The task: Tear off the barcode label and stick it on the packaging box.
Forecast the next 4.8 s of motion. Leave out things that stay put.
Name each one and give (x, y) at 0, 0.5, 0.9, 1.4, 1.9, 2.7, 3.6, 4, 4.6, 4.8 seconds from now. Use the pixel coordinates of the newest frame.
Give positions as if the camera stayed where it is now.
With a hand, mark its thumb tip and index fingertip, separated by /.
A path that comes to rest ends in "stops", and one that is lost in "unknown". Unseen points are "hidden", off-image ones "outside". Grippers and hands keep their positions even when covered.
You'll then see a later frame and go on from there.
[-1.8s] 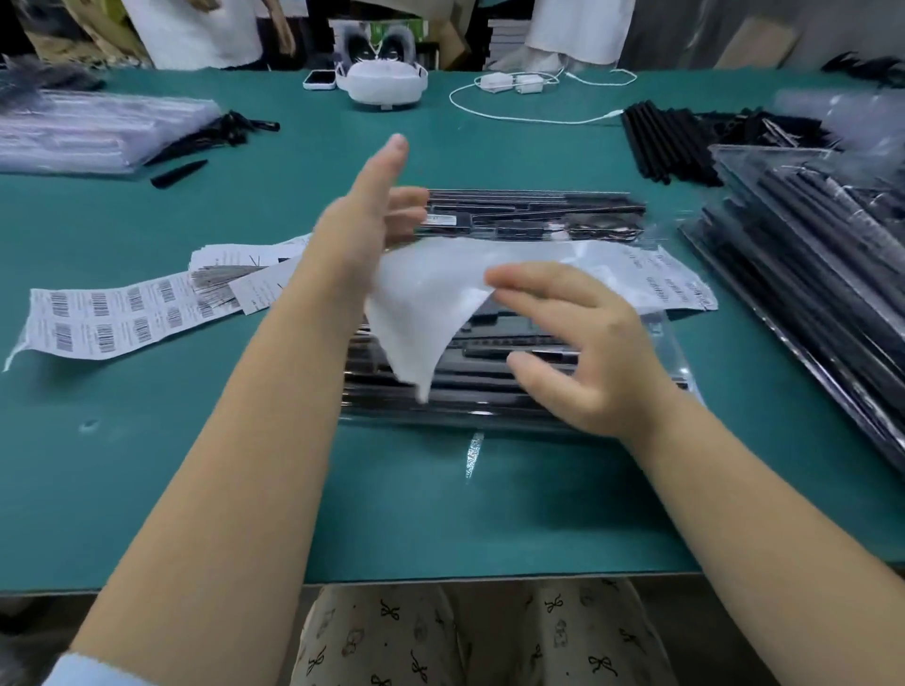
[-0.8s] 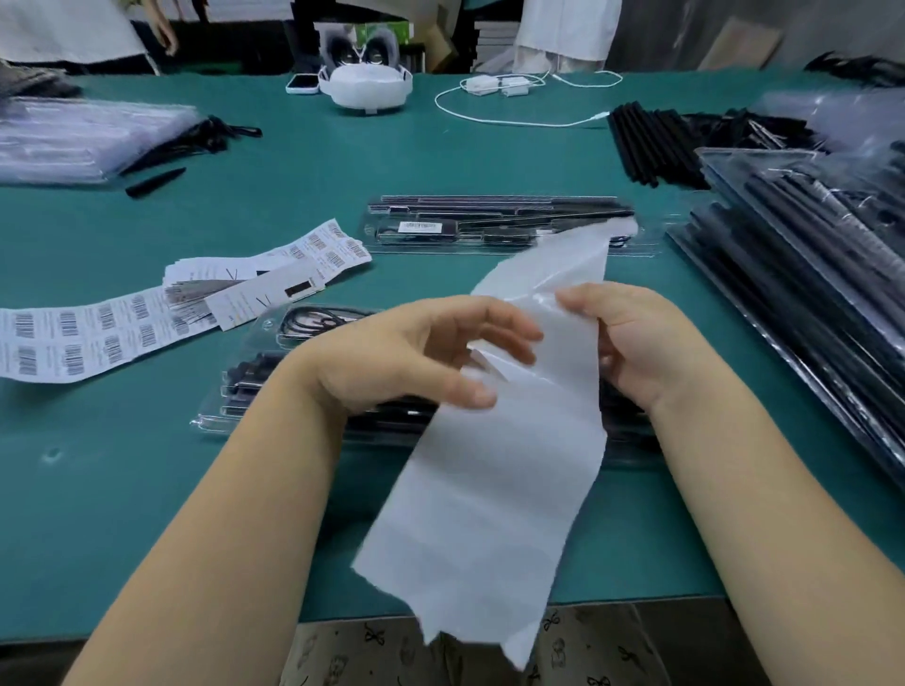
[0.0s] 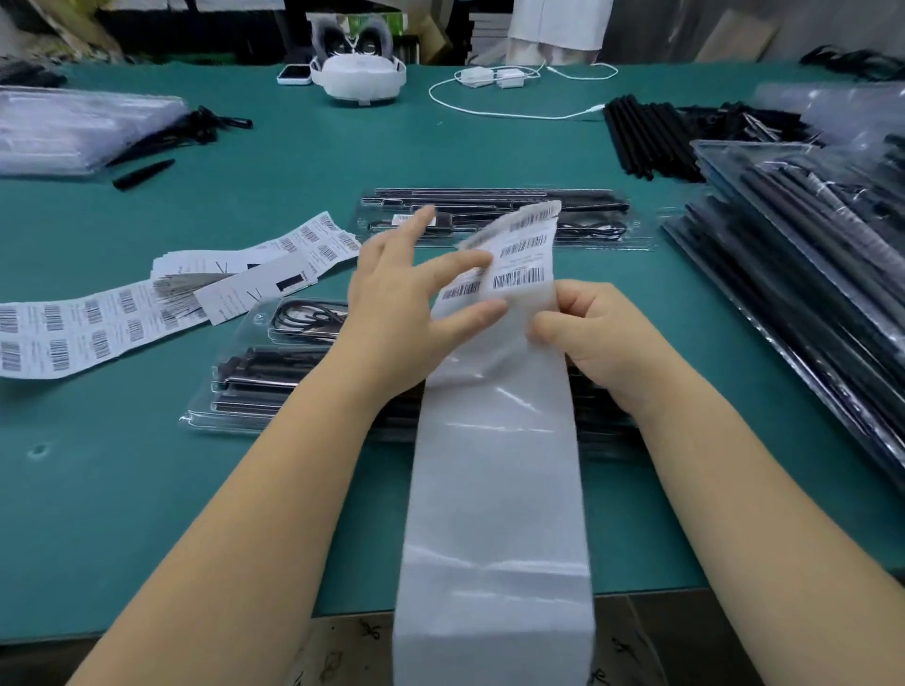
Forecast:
long white label backing strip: (498, 467) (572, 493) (571, 495) (556, 489) (548, 489) (542, 489) (429, 496) (438, 496) (438, 501) (444, 501)
small barcode label: hidden hidden hidden (523, 319) (514, 317) (536, 262) (569, 324) (575, 328) stops
left hand: (507, 303)/(492, 258) (524, 315)/(529, 296) (498, 292)/(513, 312) (507, 301)/(511, 314) (513, 299)/(518, 311) (494, 268)/(515, 308) (502, 342)/(535, 322) (542, 346)/(545, 312) (541, 357)/(541, 322) (556, 368)/(548, 312)
right hand: (529, 332)/(499, 319) (531, 341)/(541, 357) (533, 344)/(548, 351) (542, 276)/(548, 225) (522, 297)/(522, 287) (553, 255)/(558, 257) (576, 296)/(602, 313) (576, 307)/(599, 330) (583, 301)/(630, 271) (542, 313)/(576, 301)

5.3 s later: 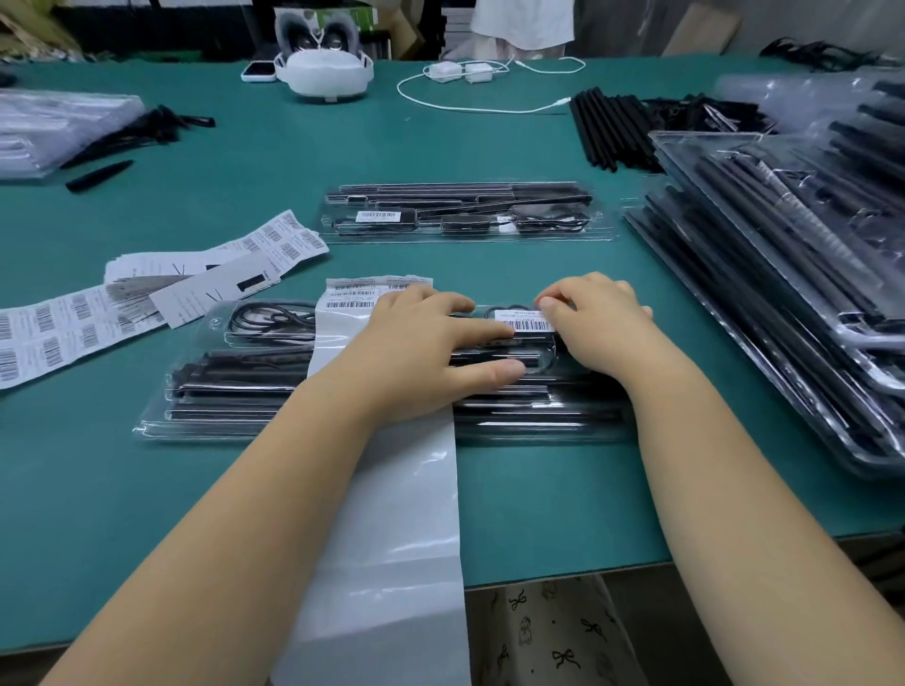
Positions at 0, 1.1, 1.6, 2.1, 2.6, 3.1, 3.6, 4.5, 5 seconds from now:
long white label backing strip: (399, 492) (398, 484) (390, 468) (392, 478) (383, 444) stops
small barcode label: (523, 321) (523, 321) (550, 286) (598, 232) (507, 211) (506, 226) (390, 165) (377, 197) (377, 197)
clear plastic package of black rods: (396, 375) (396, 394) (439, 321) (498, 232) (415, 130) (436, 221) (442, 166) (443, 196) (455, 193)
left hand: (518, 366)/(518, 328) (512, 361)/(488, 285) (481, 310)/(454, 248) (431, 307)/(390, 303) (423, 262)/(406, 205) (316, 184)/(402, 201) (365, 243)/(386, 249) (371, 238)/(394, 247) (376, 240)/(404, 250)
right hand: (542, 292)/(529, 303) (519, 291)/(553, 322) (553, 255)/(574, 282) (637, 206)/(644, 240) (544, 234)/(535, 252) (526, 182)/(500, 188) (438, 174)/(435, 183) (449, 234)/(448, 190) (461, 230)/(463, 191)

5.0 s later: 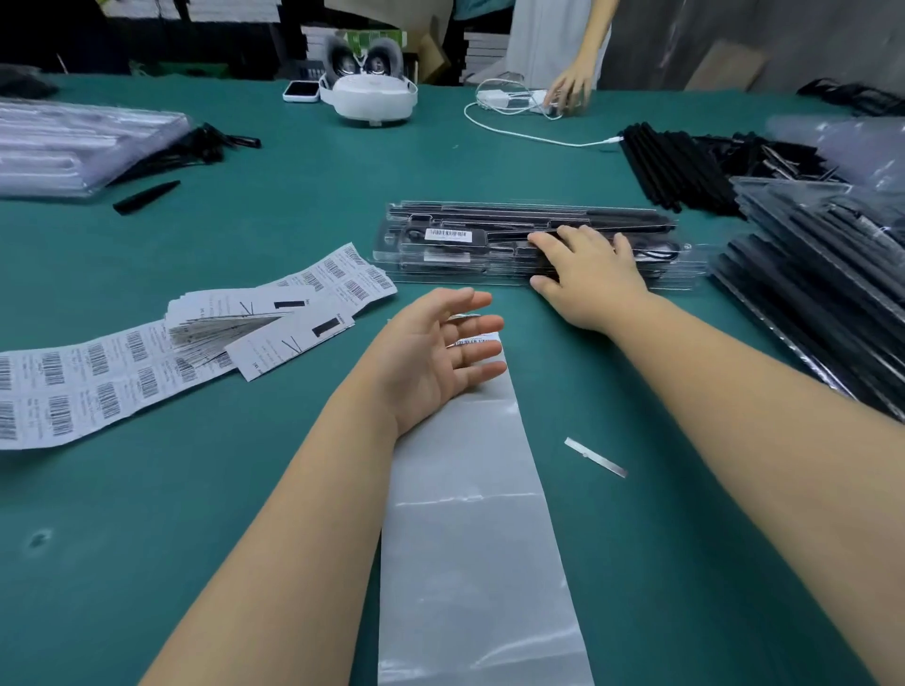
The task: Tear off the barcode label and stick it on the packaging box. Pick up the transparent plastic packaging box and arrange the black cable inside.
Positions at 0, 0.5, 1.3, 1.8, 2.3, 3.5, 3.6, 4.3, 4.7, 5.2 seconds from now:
long white label backing strip: (467, 502) (467, 502) (505, 493) (500, 418) (531, 358) (625, 408) stops
clear plastic package of black rods: (534, 236) (579, 246) stops
clear plastic package of black rods: (834, 248) (834, 248) (834, 248) (834, 248) outside outside outside (486, 389) (436, 417) (429, 447)
black USB cable: hidden hidden hidden hidden hidden outside outside (648, 437) (652, 338) (722, 283)
left hand: (477, 295)/(496, 302) (415, 259)/(464, 262) (488, 351)/(490, 330) (522, 410)/(502, 333) (451, 332)/(459, 303) (806, 305)/(855, 301) (737, 290)/(785, 280) (461, 451)/(430, 389) (398, 480)/(357, 370) (475, 438)/(424, 336)
right hand: (533, 272)/(533, 230) (491, 478)/(459, 400) (506, 334)/(509, 300) (640, 318)/(679, 317) (867, 327)/(903, 261) outside outside (644, 354)/(661, 394) (687, 269)/(701, 334) (787, 227)/(769, 307)

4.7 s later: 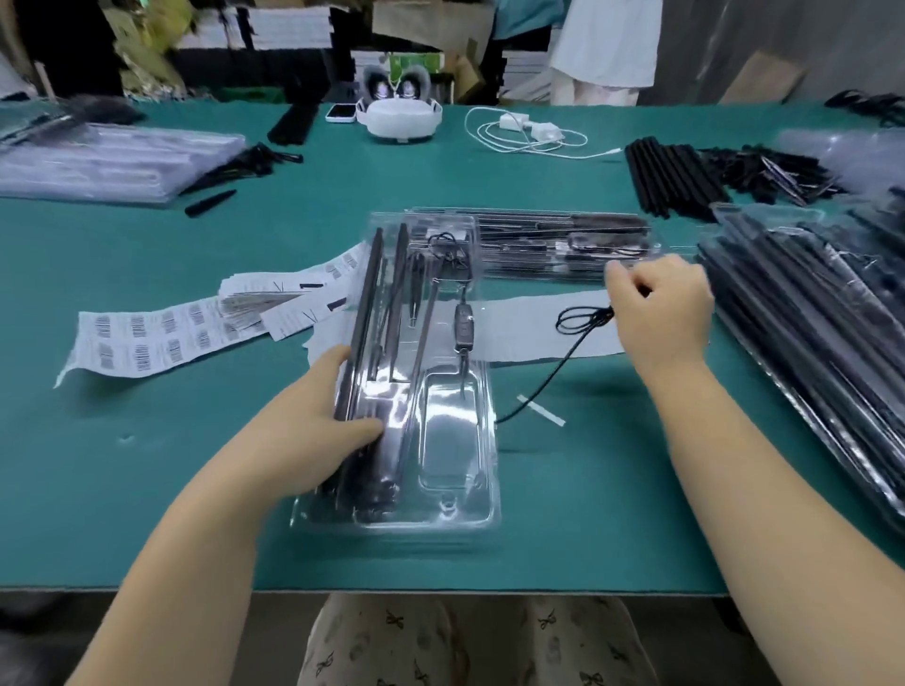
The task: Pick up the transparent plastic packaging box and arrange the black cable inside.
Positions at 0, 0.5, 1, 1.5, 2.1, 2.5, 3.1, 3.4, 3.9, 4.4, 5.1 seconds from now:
clear plastic package of black rods: (410, 368) (400, 386) (419, 390) stops
black USB cable: (594, 317) (660, 274) (580, 259) (488, 245) (499, 254) (493, 269) (459, 276) (474, 276) (520, 293) (523, 318) (518, 309)
left hand: (377, 412)/(353, 330) (428, 375)/(403, 305) (485, 280)/(499, 280) (455, 229)/(481, 238) (465, 227)/(519, 234) (491, 245)/(527, 237) (451, 215)/(484, 268) (504, 241)/(512, 273) (506, 365)/(507, 336) (517, 354)/(491, 226) (538, 334)/(519, 336)
right hand: (621, 260)/(634, 314) (708, 226)/(701, 295) (600, 267)/(599, 288) (489, 262)/(480, 269) (498, 259)/(487, 273) (500, 255)/(479, 286) (450, 313)/(443, 299) (474, 308)/(467, 324) (498, 305)/(496, 321) (511, 330)/(519, 355) (540, 293)/(541, 323)

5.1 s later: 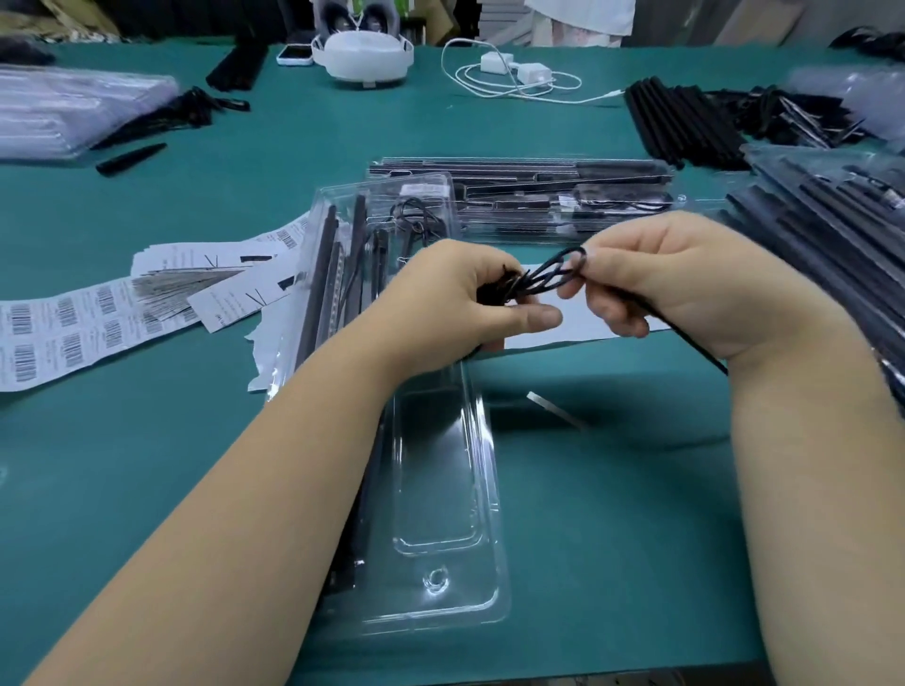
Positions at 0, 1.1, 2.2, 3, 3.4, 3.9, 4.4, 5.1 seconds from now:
black USB cable: (530, 280) (455, 262) (481, 264) (524, 257) (535, 277) (524, 258) (518, 286) (679, 176)
left hand: (556, 313)/(530, 316) (547, 266)/(498, 307) (549, 305)/(503, 282) (523, 314)/(528, 332) (545, 328)/(532, 281) (524, 315)/(549, 256) (510, 282)/(495, 279) (529, 227)/(537, 213)
right hand: (562, 258)/(564, 299) (504, 187)/(495, 202) (505, 268)/(504, 204) (471, 246)/(474, 251) (548, 218)/(553, 267) (474, 237)/(499, 258) (526, 212)/(534, 243) (745, 138)/(717, 167)

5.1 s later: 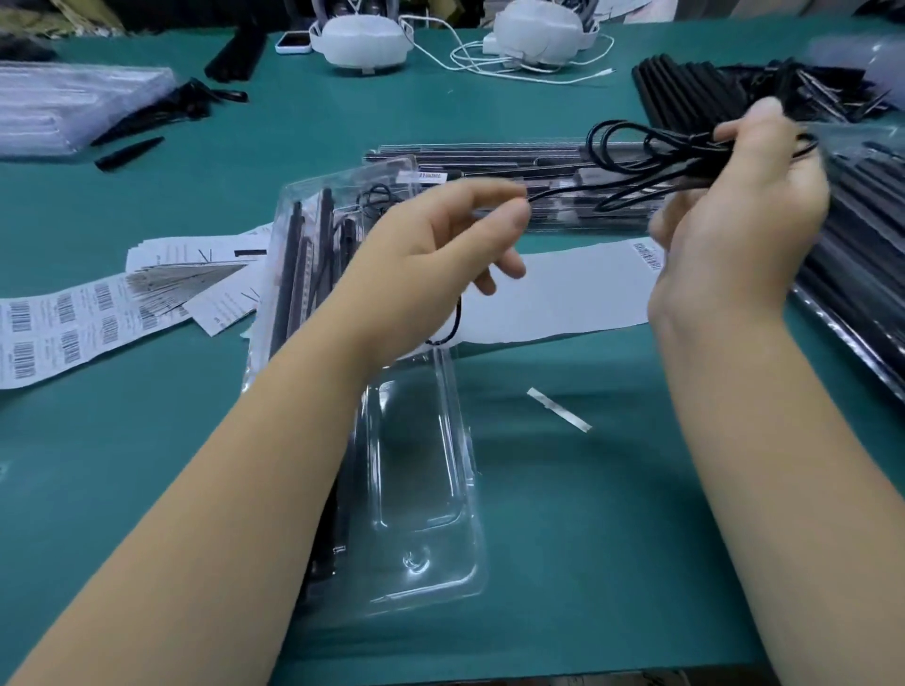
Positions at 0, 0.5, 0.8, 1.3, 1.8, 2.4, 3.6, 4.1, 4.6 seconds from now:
clear plastic package of black rods: (379, 385) (379, 385) (379, 385) (379, 385) (379, 385) (379, 385) (370, 347) (370, 319) (348, 326)
black USB cable: (679, 156) (568, 190) (534, 200) (422, 232) (442, 264) (489, 226) (442, 412) (453, 374) (432, 391)
left hand: (520, 214)/(529, 199) (581, 292)/(558, 241) (557, 238)/(497, 131) (410, 107)/(452, 195) (438, 113)/(473, 239) (498, 338)/(418, 264) (372, 388)/(372, 403) (478, 444)/(430, 426) (449, 443)/(396, 334)
right hand: (750, 112)/(720, 144) (643, 117)/(623, 158) (567, 189)/(552, 214) (450, 224)/(454, 255) (419, 311)/(402, 276) (464, 258)/(458, 237) (444, 372)/(403, 377) (441, 346)/(402, 340) (445, 411)/(400, 341)

